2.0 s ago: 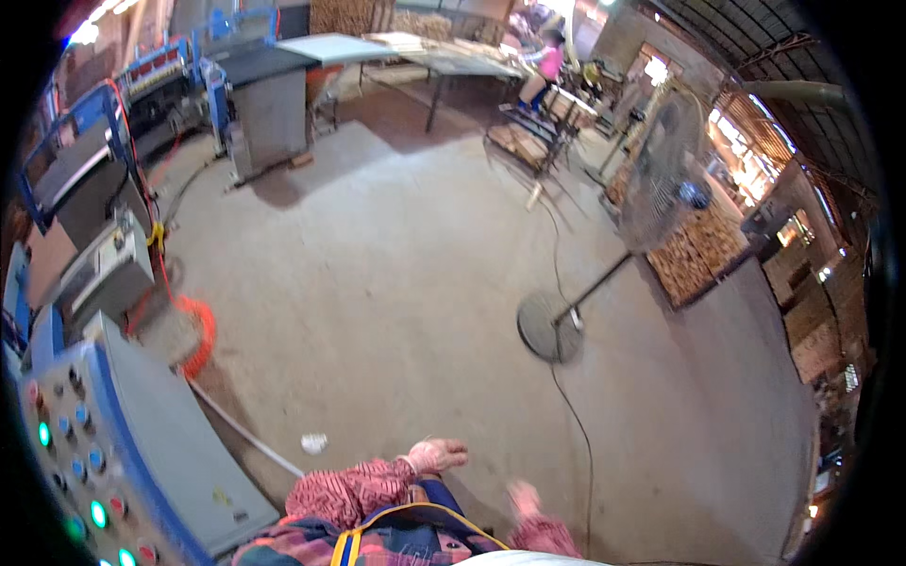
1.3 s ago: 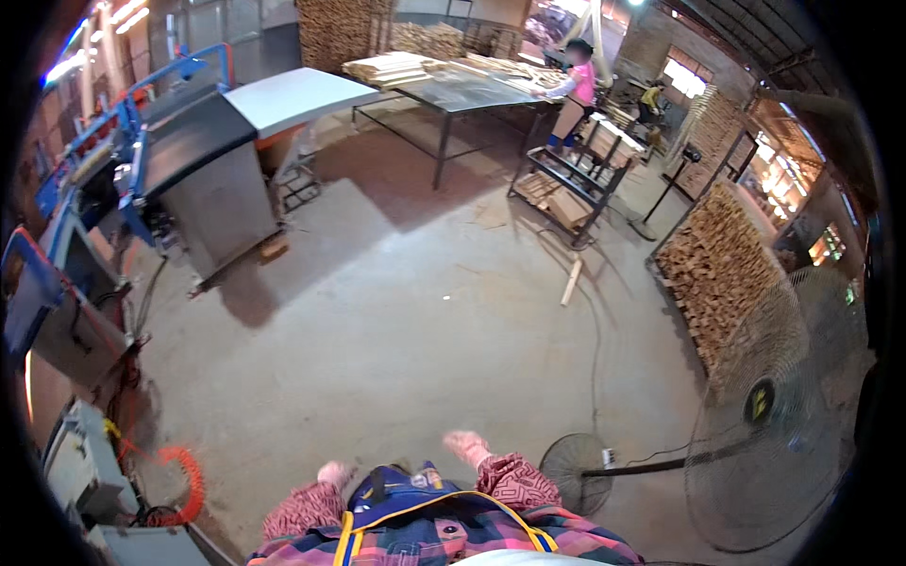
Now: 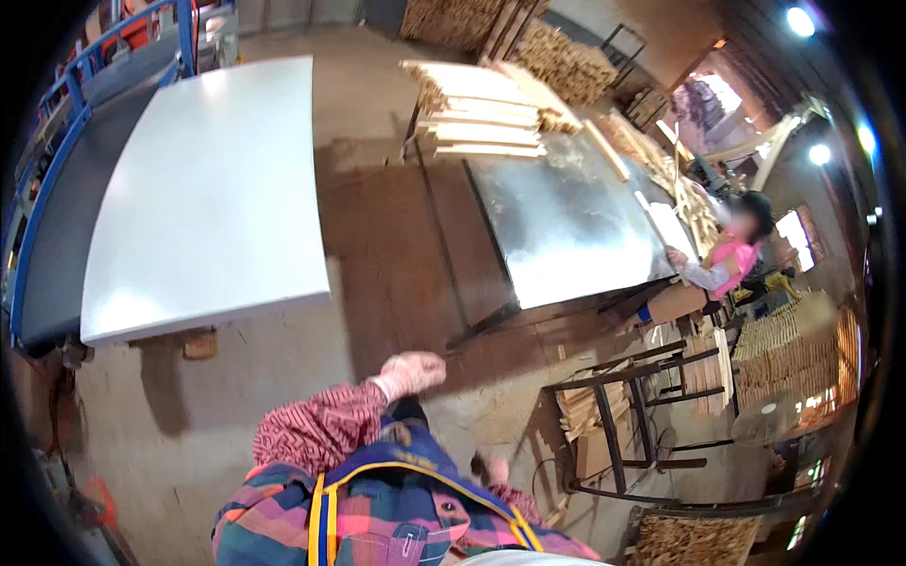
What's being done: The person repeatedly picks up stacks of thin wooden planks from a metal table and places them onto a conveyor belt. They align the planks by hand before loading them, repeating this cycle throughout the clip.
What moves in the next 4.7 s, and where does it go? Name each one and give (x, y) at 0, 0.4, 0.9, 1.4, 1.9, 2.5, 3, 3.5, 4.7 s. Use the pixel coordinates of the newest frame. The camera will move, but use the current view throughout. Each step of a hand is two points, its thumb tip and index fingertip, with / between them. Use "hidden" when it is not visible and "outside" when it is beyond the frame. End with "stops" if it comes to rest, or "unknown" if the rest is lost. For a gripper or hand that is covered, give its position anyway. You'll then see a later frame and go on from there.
first bunch of thin wooden planks: (477, 102) (477, 102) (477, 102) (477, 102) (480, 82) (482, 68) (481, 70) (482, 43) outside
left hand: (442, 374)/(440, 366) (440, 228)/(436, 231) (412, 98)/(411, 101) (433, 50)/(425, 49) (450, 64)/(449, 62) (458, 51)/(460, 56) (446, 54)/(448, 55) (480, 55)/(493, 59) (455, 7)/(456, 15)
right hand: (476, 458)/(476, 455) (487, 229)/(486, 229) (489, 152)/(491, 157) (493, 102)/(505, 117) (492, 98)/(505, 104) (489, 84)/(509, 100) (483, 73)/(503, 92) (472, 63)/(499, 83) (508, 26)/(513, 30)

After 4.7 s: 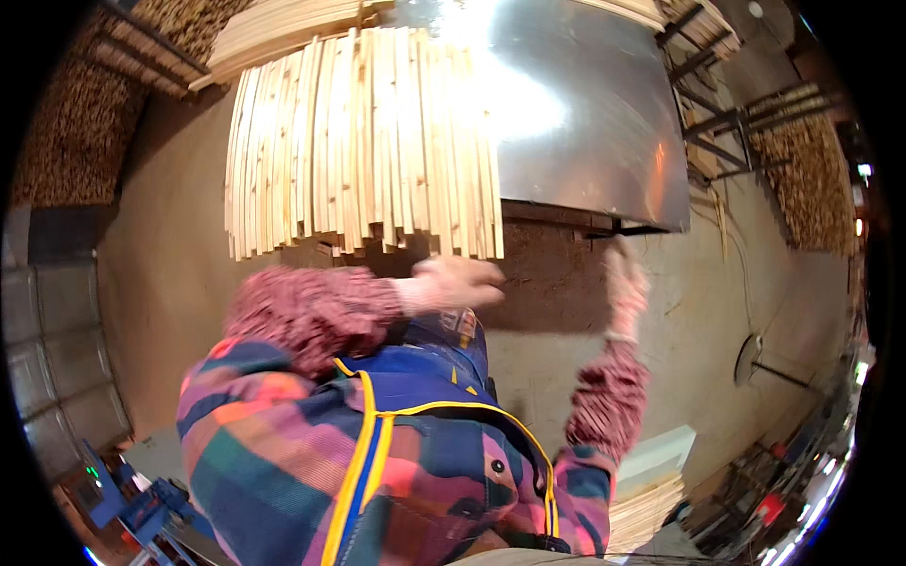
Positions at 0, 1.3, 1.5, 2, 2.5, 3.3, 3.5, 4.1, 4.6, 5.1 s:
second bunch of thin wooden planks: (418, 141) (392, 134) (385, 134) (397, 136) (421, 144) (526, 220) (538, 216) (611, 350) (526, 365) (469, 330)
left hand: (494, 300)/(496, 281) (350, 227)/(323, 207) (359, 229)/(328, 205) (376, 200)/(347, 180) (358, 195)/(357, 194) (492, 181)/(517, 177) (500, 192)/(533, 181) (561, 187)/(564, 238) (767, 273)/(758, 291) (744, 379)/(735, 387)
right hand: (616, 267)/(623, 252) (443, 178)/(461, 154) (433, 172)/(457, 153) (453, 184)/(480, 155) (445, 191)/(461, 156) (480, 292)/(528, 330) (512, 316)/(533, 347) (525, 466)/(529, 489) (405, 288)/(377, 292) (447, 268)/(420, 268)

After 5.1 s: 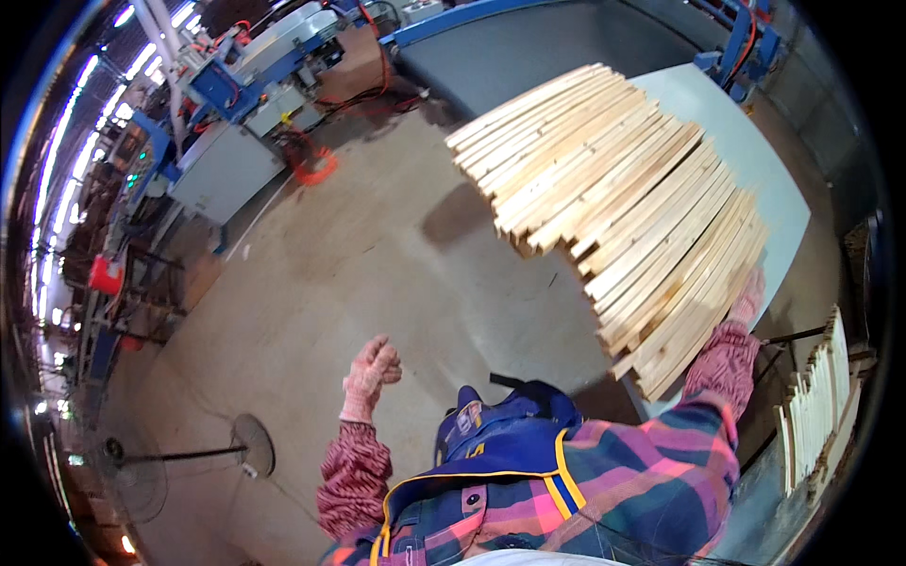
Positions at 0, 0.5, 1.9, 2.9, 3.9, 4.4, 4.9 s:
first bunch of thin wooden planks: (552, 153) (518, 145) (612, 183) (604, 198) (752, 257) hidden hidden
second bunch of thin wooden planks: (672, 255) (655, 240) (670, 277) (672, 294) (672, 294) hidden hidden
left hand: (385, 353)/(379, 340) (430, 140)/(428, 146) (476, 192)/(454, 174) (561, 156)/(550, 125) (669, 409)/(693, 397) (717, 488)/(734, 474) (753, 471)/(765, 453)
right hand: (731, 269)/(740, 259) (707, 318)/(715, 318) (717, 346)/(727, 347) (668, 413)/(693, 417) (612, 450)/(628, 445) (618, 548)/(618, 548) (682, 555)/(683, 552)

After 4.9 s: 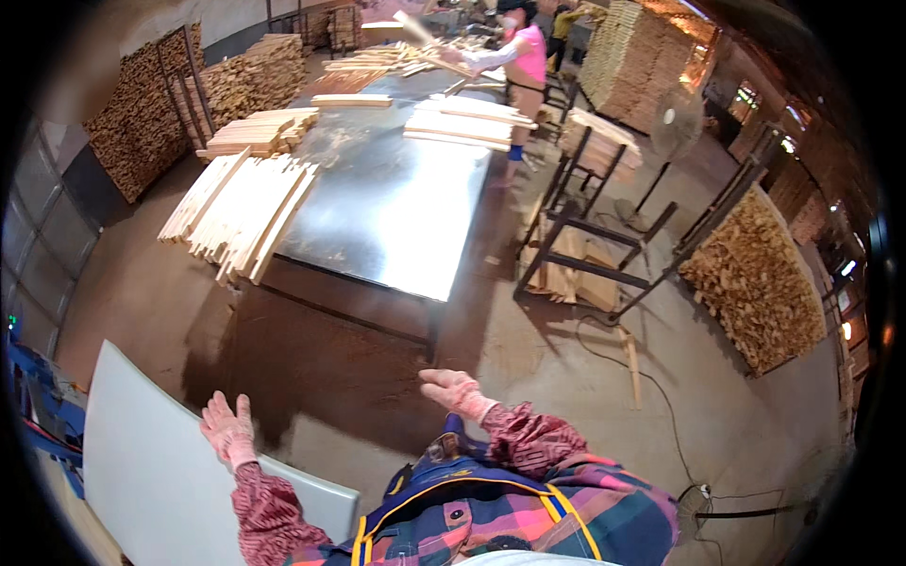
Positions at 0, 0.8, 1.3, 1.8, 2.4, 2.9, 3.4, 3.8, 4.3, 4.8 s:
thick stack of thin wooden planks: (262, 212) (262, 212) (244, 224) (259, 221) (272, 216) (285, 236) (283, 257) (250, 260) (253, 290) (224, 297)
left hand: (242, 403)/(216, 397) (224, 336)/(218, 345) (195, 282)/(206, 285) (217, 280)/(218, 283) (221, 229)/(230, 225) (236, 260)/(253, 258) (237, 280)/(253, 277) (222, 282)/(234, 285) (226, 328)/(213, 334) (221, 335)/(211, 347)
right hand: (426, 391)/(423, 377) (334, 264)/(333, 262) (295, 247)/(299, 253) (317, 245)/(317, 251) (325, 223)/(339, 216) (344, 223)/(351, 221) (338, 228)/(336, 235) (311, 232)/(307, 239) (261, 248)/(253, 255) (247, 242)/(243, 253)

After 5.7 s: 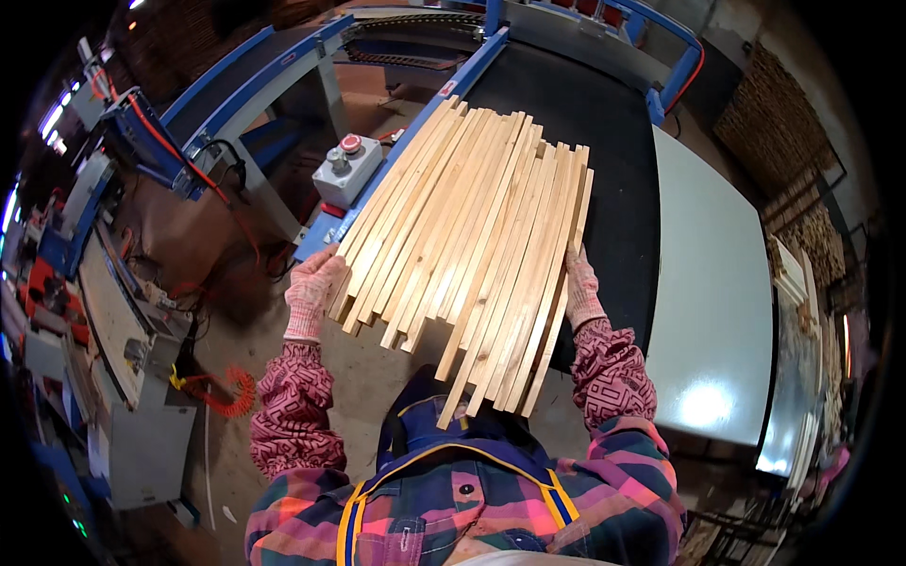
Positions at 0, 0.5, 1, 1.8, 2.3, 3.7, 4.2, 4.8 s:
thick stack of thin wooden planks: (467, 241) (459, 235) (466, 235) (481, 259) (638, 317) (551, 277) (572, 91) (572, 91)
left hand: (344, 262)/(340, 249) (345, 284)/(335, 255) (357, 281)/(354, 256) (390, 278)/(382, 243) (584, 349)/(558, 299) (491, 299)/(468, 262) (353, 171)/(332, 146) (351, 163)/(330, 141)
right hand: (571, 243)/(574, 239) (551, 269)/(575, 252) (553, 271)/(570, 258) (568, 290)/(579, 260) (689, 349)/(678, 333) (699, 348)/(712, 332) (636, 314)/(650, 315) (648, 350)/(650, 353)

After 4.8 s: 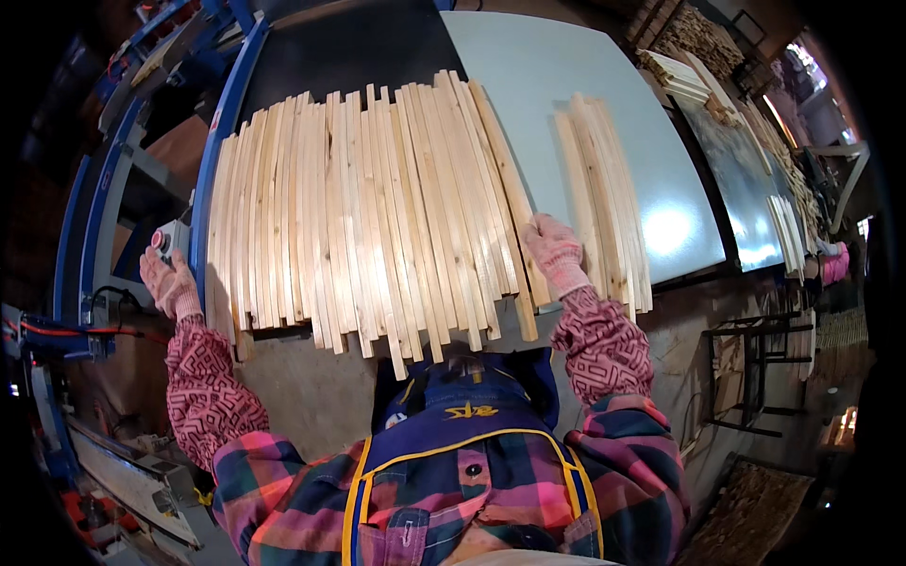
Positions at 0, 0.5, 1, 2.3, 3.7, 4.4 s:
small bunch of wooden planks: (606, 201) (606, 201) (606, 201) (662, 212) (694, 101) hidden
single wide wooden plank: (512, 205) (542, 222) (579, 230) hidden hidden hidden
left hand: (172, 251)/(148, 247) (225, 235)/(199, 222) (566, 240)/(540, 200) (648, 235)/(639, 210) (661, 111)/(653, 95) (642, 46)/(638, 41)
right hand: (529, 233)/(538, 232) (561, 266)/(559, 269) (629, 224)/(643, 204) (679, 318)/(670, 306) (698, 163)/(695, 164) (690, 89)/(689, 93)

